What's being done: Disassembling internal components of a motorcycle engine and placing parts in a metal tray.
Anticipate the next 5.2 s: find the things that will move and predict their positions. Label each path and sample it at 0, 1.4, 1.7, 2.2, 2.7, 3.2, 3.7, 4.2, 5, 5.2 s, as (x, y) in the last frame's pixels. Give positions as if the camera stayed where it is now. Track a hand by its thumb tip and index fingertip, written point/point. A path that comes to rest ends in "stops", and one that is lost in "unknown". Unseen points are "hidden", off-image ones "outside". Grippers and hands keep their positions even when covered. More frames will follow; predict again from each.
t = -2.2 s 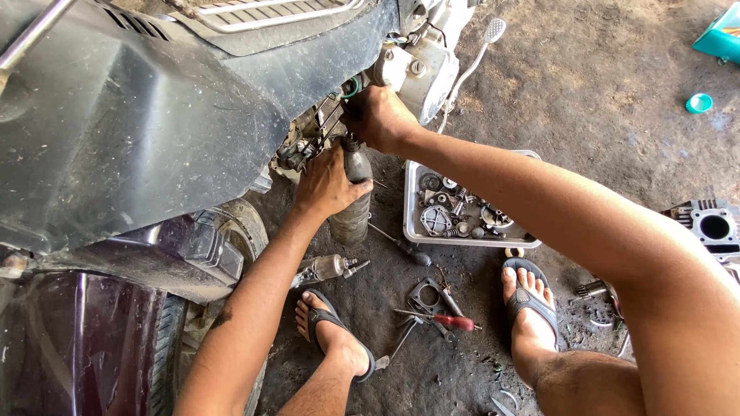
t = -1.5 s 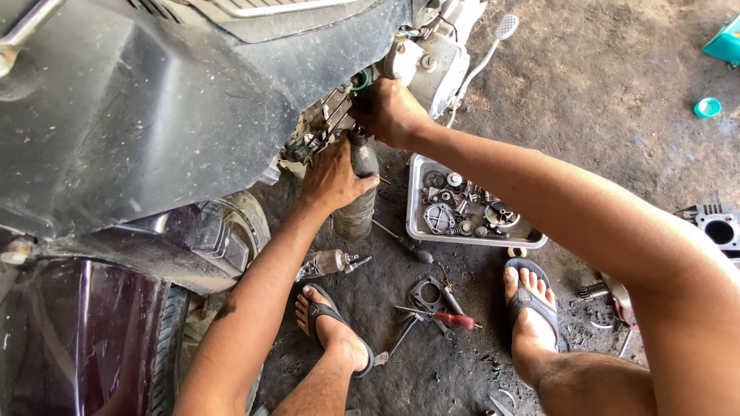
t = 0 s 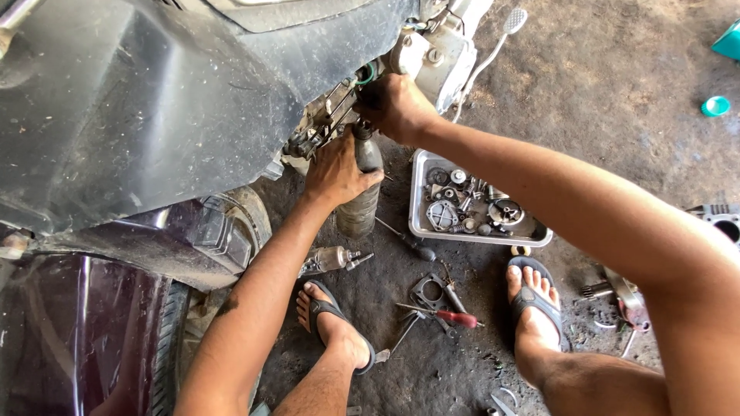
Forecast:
grimy plastic bottle: (363, 185) (362, 185) (362, 185) (362, 184) (364, 183) (329, 194) (292, 234) (303, 207) (354, 151) (353, 148)
left hand: (380, 171)/(356, 126) (385, 172)/(352, 121) (383, 172)/(357, 127) (383, 171)/(358, 129) (384, 168)/(360, 127) (339, 182)/(303, 166) (285, 220)/(256, 217) (307, 194)/(276, 187) (367, 145)/(340, 119) (367, 142)/(339, 114)
right hand: (356, 104)/(365, 115) (357, 108)/(362, 114) (358, 107)/(365, 116) (356, 107)/(363, 115) (357, 106)/(365, 114) (308, 124)/(325, 129) (351, 33)/(372, 51) (401, 121)/(404, 128) (430, 107)/(429, 100) (439, 98)/(437, 91)

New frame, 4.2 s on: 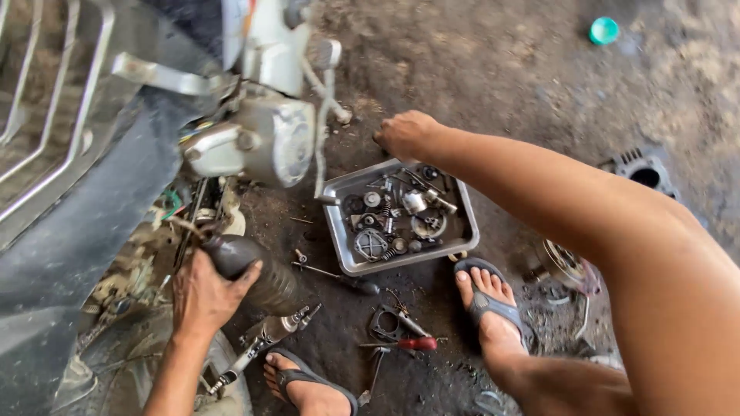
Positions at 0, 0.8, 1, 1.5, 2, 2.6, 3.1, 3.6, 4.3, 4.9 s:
grimy plastic bottle: (254, 273) (318, 214) (316, 214) (322, 222) (332, 231) (339, 230) (339, 243) (343, 243) (345, 250) (341, 249)
left hand: (258, 259)/(220, 242) (335, 208)/(300, 164) (334, 209)/(298, 161) (338, 218)/(305, 164) (347, 221)/(318, 171) (360, 214)/(324, 156) (363, 227)/(329, 177) (366, 227)/(326, 173) stops
right hand: (391, 143)/(394, 149) (431, 114)/(430, 103) (442, 105)/(441, 94) (456, 112)/(464, 104) (481, 130)/(494, 132) (509, 194)/(510, 191) (485, 206)/(467, 233) (390, 229)/(398, 221) (322, 178)/(329, 163) (324, 168)/(334, 170)

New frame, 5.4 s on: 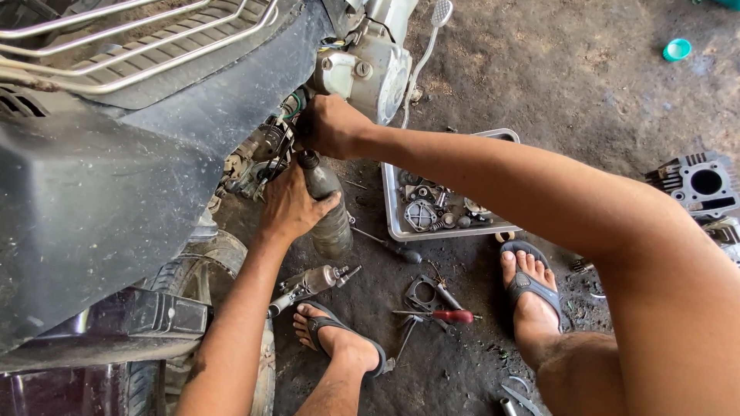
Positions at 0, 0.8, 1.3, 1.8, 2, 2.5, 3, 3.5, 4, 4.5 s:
right hand: (316, 138)/(323, 139) (295, 143)/(304, 141) (297, 140)/(303, 142) (294, 142)/(305, 140) (296, 142)/(307, 142) (296, 139)/(304, 141) (300, 141)/(304, 142) (298, 139)/(302, 138) stops

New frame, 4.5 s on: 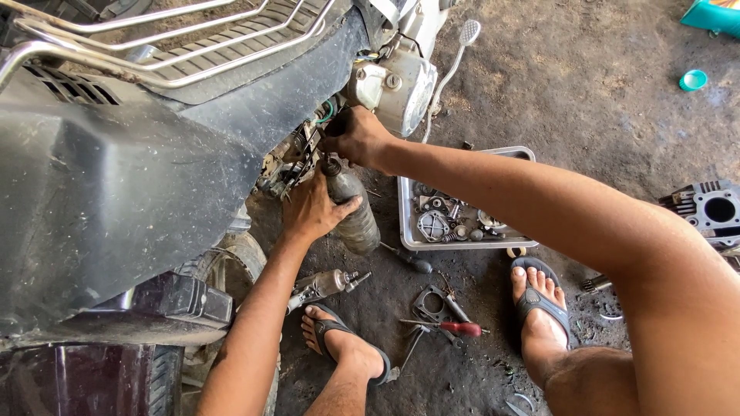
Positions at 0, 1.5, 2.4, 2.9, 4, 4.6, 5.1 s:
grimy plastic bottle: (349, 207) (349, 207) (348, 208) (348, 207) (355, 197) (363, 191) (363, 188)
left hand: (360, 195)/(330, 169) (359, 197)/(325, 165) (361, 198)/(326, 167) (359, 199)/(325, 167) (360, 191)/(324, 166) (350, 172)/(326, 168) (346, 170)/(327, 171)

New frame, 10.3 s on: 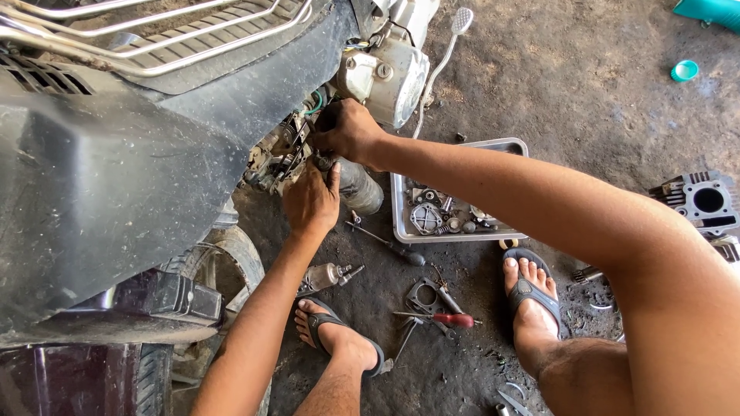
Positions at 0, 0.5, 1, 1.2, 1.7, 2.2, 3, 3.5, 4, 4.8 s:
left hand: (338, 165)/(312, 161) (337, 166)/(314, 161) (337, 167)/(316, 163) (337, 167)/(315, 163) (337, 166)/(315, 162) (338, 167)/(315, 163) (340, 169)/(317, 164) (341, 166)/(323, 163) (345, 172)/(329, 169) (340, 177)/(330, 177)

